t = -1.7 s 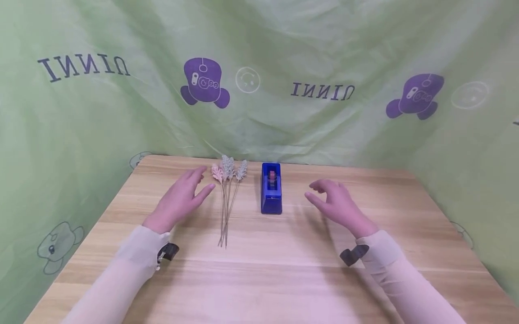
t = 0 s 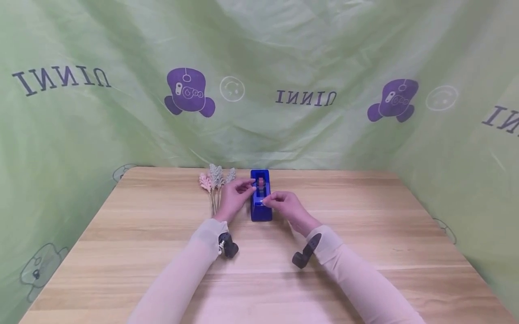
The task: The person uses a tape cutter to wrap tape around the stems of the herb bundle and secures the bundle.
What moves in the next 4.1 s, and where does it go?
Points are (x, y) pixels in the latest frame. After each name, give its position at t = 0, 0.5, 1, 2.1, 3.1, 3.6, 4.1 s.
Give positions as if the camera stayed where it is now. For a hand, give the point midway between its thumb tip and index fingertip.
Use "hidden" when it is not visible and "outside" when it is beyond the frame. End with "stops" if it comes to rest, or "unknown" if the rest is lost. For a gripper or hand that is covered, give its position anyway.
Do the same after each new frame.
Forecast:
clear tape strip: (262, 197) (262, 195) (261, 195) (263, 201) (263, 208) (264, 211) (265, 215)
right hand: (264, 203) (264, 202) (264, 202) (264, 212) (264, 225) (266, 231) (267, 235)

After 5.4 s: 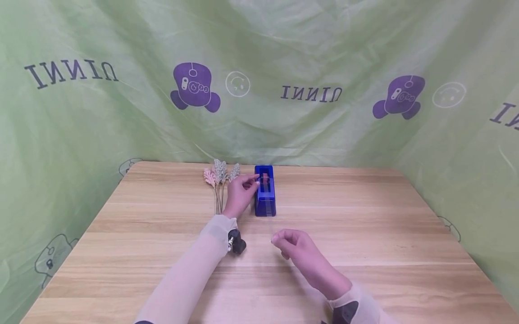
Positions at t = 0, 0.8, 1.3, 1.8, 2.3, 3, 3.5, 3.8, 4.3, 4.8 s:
pink and grey herb bundle: (221, 191) (221, 191) (221, 191) (223, 194) (222, 193) (218, 192) (213, 188) (211, 186) (204, 192) (213, 219)
clear tape strip: (269, 215) (269, 216) (269, 215) (270, 215) (270, 215) (270, 215) (270, 215) (269, 215) (270, 212) (272, 204)
left hand: (259, 179) (256, 177) (224, 195) (221, 216) (220, 216) (215, 212) (203, 211) (198, 212) (177, 217) (173, 243)
right hand: (271, 245) (273, 248) (274, 247) (275, 246) (273, 247) (272, 248) (272, 247) (272, 246) (275, 241) (275, 226)

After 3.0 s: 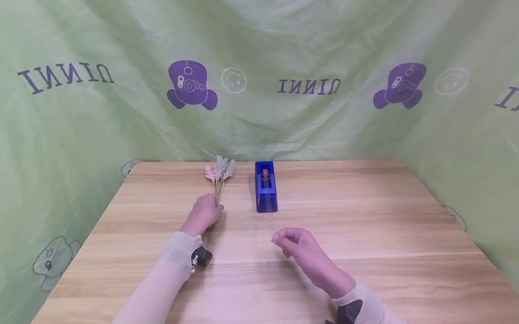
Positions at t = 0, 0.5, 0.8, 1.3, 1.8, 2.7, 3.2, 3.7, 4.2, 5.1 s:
pink and grey herb bundle: (218, 190) (213, 186) (211, 184) (204, 190) (212, 218) (271, 225) (286, 222) (301, 214) stops
clear tape strip: (270, 212) (270, 212) (269, 211) (270, 208) (271, 200) (273, 198) (271, 200) (270, 201) (269, 203) (268, 209)
left hand: (216, 211) (204, 210) (198, 211) (177, 216) (174, 242) (235, 237) (255, 230) (265, 223) stops
right hand: (273, 244) (273, 243) (273, 243) (275, 237) (275, 222) (277, 216) (273, 220) (272, 222) (271, 230) (270, 238)

